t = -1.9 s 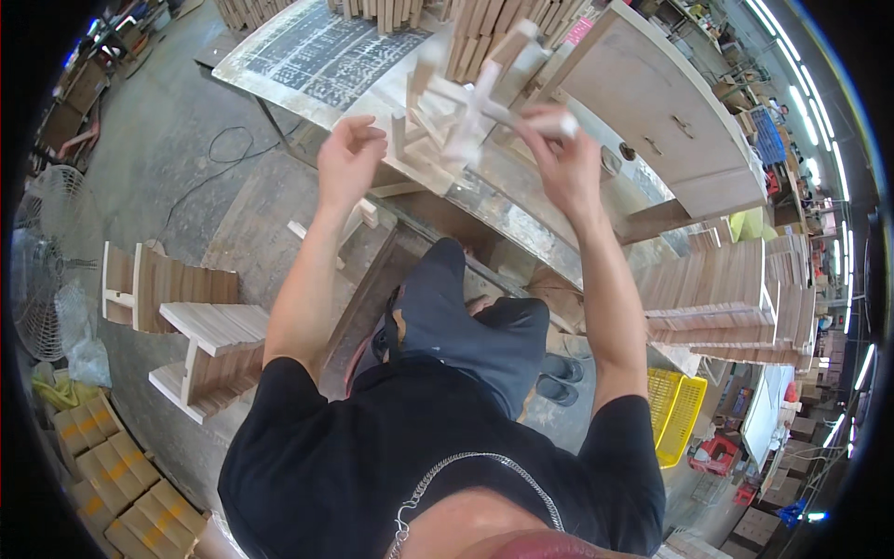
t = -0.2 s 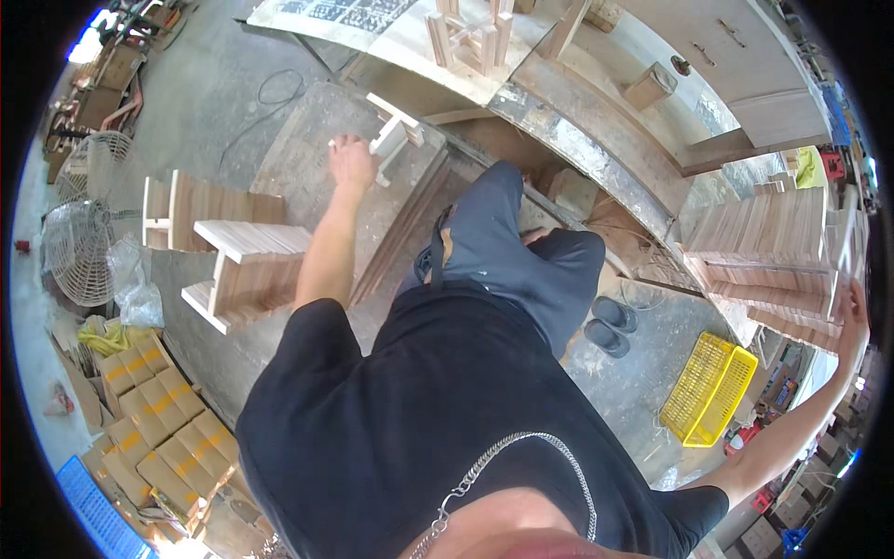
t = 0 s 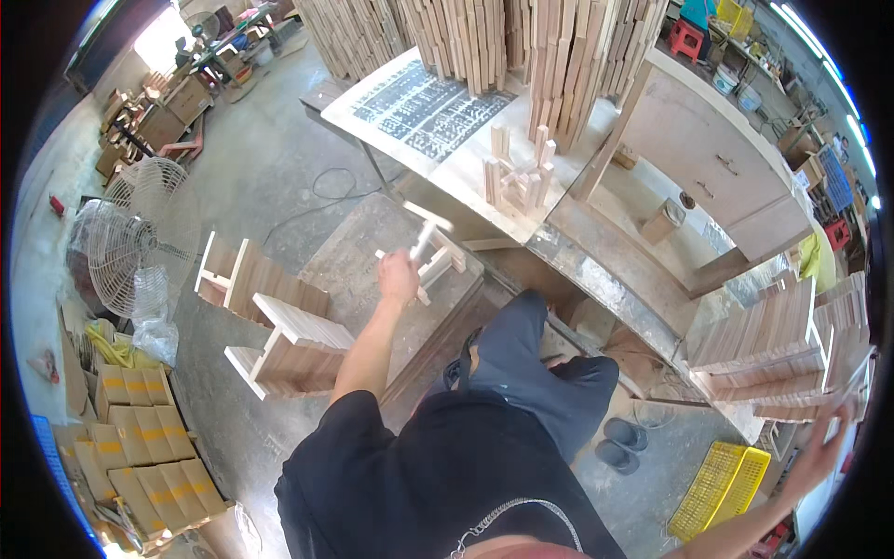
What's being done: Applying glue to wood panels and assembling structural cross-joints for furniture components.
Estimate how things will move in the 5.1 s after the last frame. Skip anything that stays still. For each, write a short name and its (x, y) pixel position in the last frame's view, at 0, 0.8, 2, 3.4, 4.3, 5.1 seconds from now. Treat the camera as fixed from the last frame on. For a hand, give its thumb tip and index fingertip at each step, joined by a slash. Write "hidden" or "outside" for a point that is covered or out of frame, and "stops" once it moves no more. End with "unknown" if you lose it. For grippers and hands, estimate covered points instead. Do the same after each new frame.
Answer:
wooden H-shaped piece: (418, 247) (589, 329) (621, 186) (595, 260) (618, 287) (555, 250)
wooden H-shaped piece: (811, 313) (596, 323) (622, 187) (592, 252) (612, 287) (573, 257)
left hand: (414, 260)/(407, 255) (579, 333)/(577, 335) (622, 201)/(613, 199) (556, 281)/(563, 262) (577, 309)/(583, 295) (524, 249)/(529, 260)

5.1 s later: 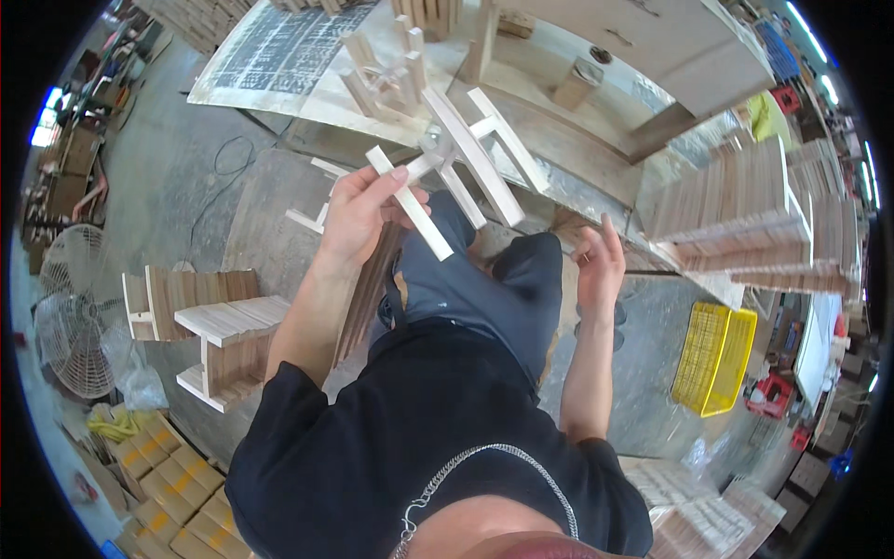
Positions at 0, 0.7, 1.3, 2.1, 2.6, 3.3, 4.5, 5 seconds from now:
nested bundle of wooden cross frames: (384, 70) (384, 70) (415, 71) (381, 73) stops
wooden H-shaped piece: (447, 154) (388, 41) hidden hidden hidden hidden hidden hidden
wooden H-shaped piece: (465, 157) (390, 39) hidden hidden hidden hidden hidden hidden
wooden H-shaped piece: (321, 207) (321, 207) (326, 205) (331, 202) (320, 197) (323, 201) (529, 240) (534, 216)
wooden H-shaped piece: hidden hidden hidden (808, 186) (748, 228) (537, 226) (519, 225) (522, 208)
left hand: (401, 168)/(415, 176) (374, 112)/(333, 83) (398, 107)/(372, 92) (332, 216)/(323, 216) (318, 214)/(312, 212) (328, 216)/(318, 213) (514, 251)/(511, 253) (516, 227)/(514, 228)
right hand: (591, 233)/(600, 213) (423, 19)/(429, 17) (411, 106)/(443, 83) (814, 232)/(815, 213) (722, 285)/(733, 272) (558, 278)/(566, 267) (534, 257)/(528, 248) (533, 236)/(526, 234)

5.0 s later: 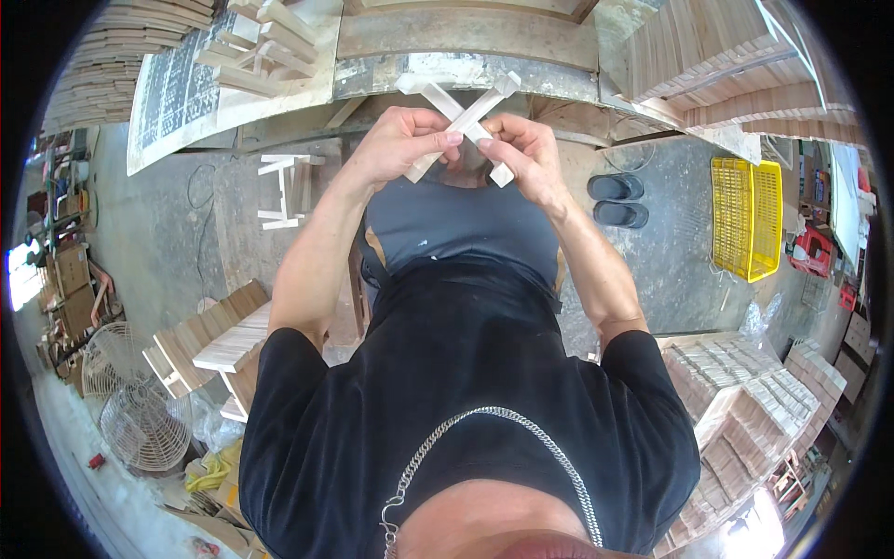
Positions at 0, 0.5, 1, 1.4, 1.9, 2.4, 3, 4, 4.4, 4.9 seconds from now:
wooden H-shaped piece: (464, 123) (470, 49) outside outside outside outside (265, 76) (268, 29) hidden hidden
wooden H-shaped piece: (458, 116) (460, 54) outside outside outside outside (284, 58) (269, 34) hidden hidden
left hand: (459, 139)/(461, 140) (454, 63)/(460, 71) outside outside outside outside (238, 106)/(263, 108) (305, 82)/(253, 75) (304, 75)/(253, 76) (295, 81)/(260, 78)
right hand: (482, 142)/(475, 142) (500, 94)/(506, 76) outside outside (565, 116)/(575, 99) (583, 166)/(591, 148) (391, 99)/(336, 74) outside (290, 16)/(306, 1) (294, 70)/(306, 9)

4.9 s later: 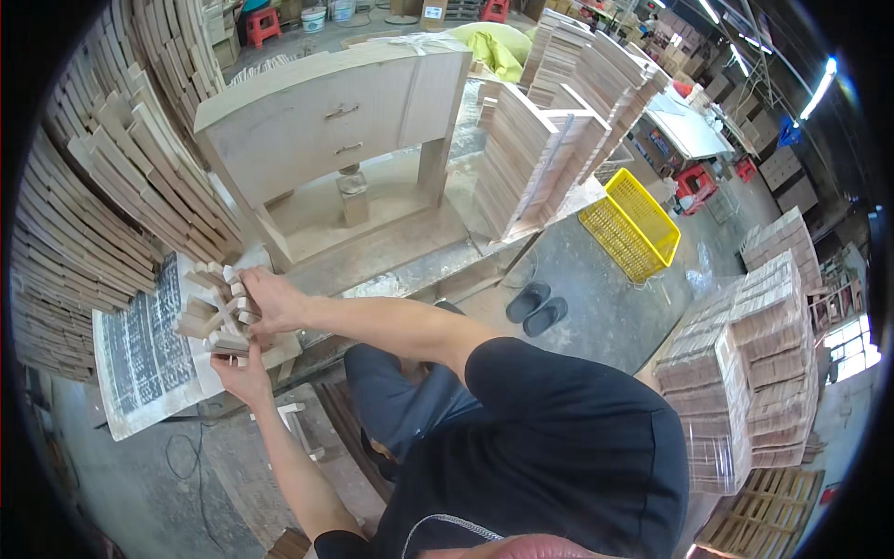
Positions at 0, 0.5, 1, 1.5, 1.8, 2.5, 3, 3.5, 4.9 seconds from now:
wooden H-shaped piece: (276, 444) (276, 444) (280, 453) (213, 494) (260, 444) (320, 347) (448, 322) (435, 304) (334, 194)
wooden H-shaped piece: hidden hidden hidden hidden (555, 99) (496, 251) (435, 310) (419, 296) (359, 188)
left hand: (253, 343)/(221, 345) (231, 458)/(221, 463) (299, 471)/(294, 472) (238, 513)/(237, 514) (253, 487)/(254, 479) (334, 425)/(306, 425) (429, 360)/(415, 352) (419, 342)/(406, 334) (329, 203)/(315, 209)
right hand: (253, 333)/(241, 276) (334, 320)/(324, 298) (452, 323)/(447, 315) (524, 252)/(519, 243) (584, 112)/(574, 97) (530, 266)/(523, 266) (471, 320)/(460, 332) (451, 301)/(444, 317) (368, 202)/(382, 199)

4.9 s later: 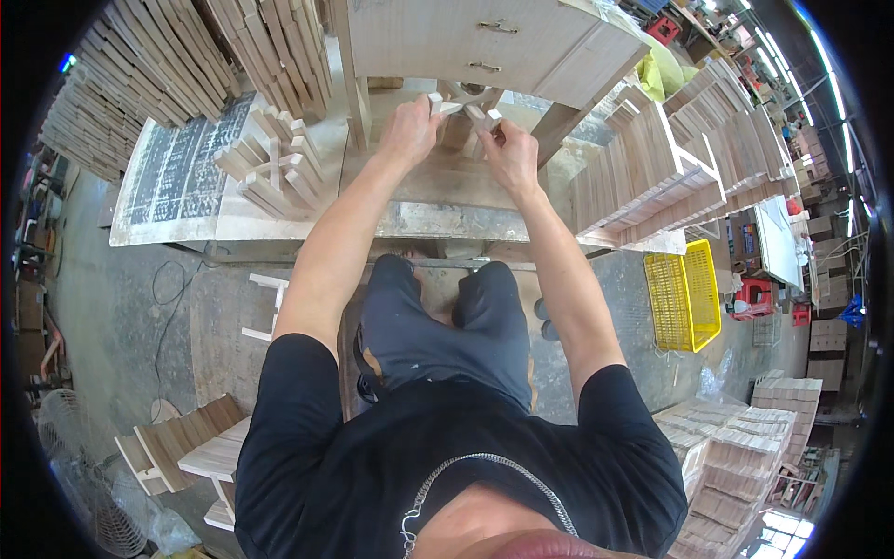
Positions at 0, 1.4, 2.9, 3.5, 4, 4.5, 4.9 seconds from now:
wooden H-shaped piece: (451, 108) (434, 205) (274, 127) (288, 148) hidden hidden hidden
wooden H-shaped piece: (478, 115) (446, 227) (276, 127) (283, 146) hidden hidden hidden
left hand: (442, 113)/(425, 112) (390, 208)/(392, 210) (296, 198)/(255, 185) (303, 204)/(258, 188) (312, 190)/(254, 186) (309, 191)/(258, 183) (313, 199)/(263, 186)
right hand: (480, 132)/(495, 137) (535, 236)/(509, 209) (295, 87)/(302, 90) (310, 116)/(318, 116) (307, 101)/(318, 101) (306, 101)/(316, 97) (279, 177)/(273, 162)

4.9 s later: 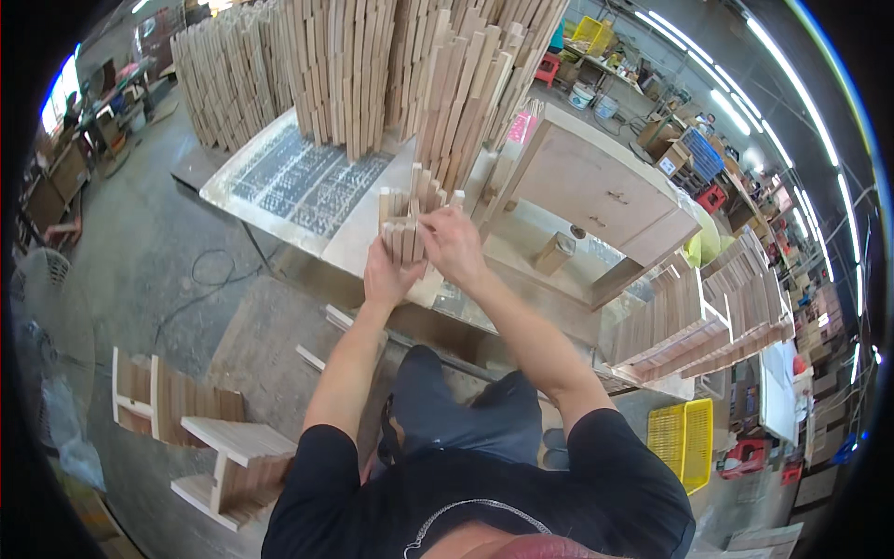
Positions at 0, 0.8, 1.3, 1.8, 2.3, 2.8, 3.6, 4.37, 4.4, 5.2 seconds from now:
nested bundle of wooden cross frames: (415, 217) (271, 77) outside (443, 17) (444, 23) (446, 27) (462, 54) (433, 46) (429, 44) (483, 36)
left hand: (423, 265)/(387, 233) (278, 126)/(240, 92) outside (420, 1)/outside (414, 10)/(424, 2) (420, 7)/(435, 1) (404, 25)/(421, 17) (403, 21)/(408, 21) (399, 22)/(406, 21) (438, 23)/(449, 22)
right hand: (422, 233)/(423, 219) (475, 104)/(517, 90) (472, 107)/(504, 84) (471, 104)/(500, 84) (468, 101)/(497, 86) (470, 100)/(497, 85) (472, 106)/(498, 91) (471, 105)/(499, 88) (469, 104)/(498, 87) (477, 116)/(500, 95)

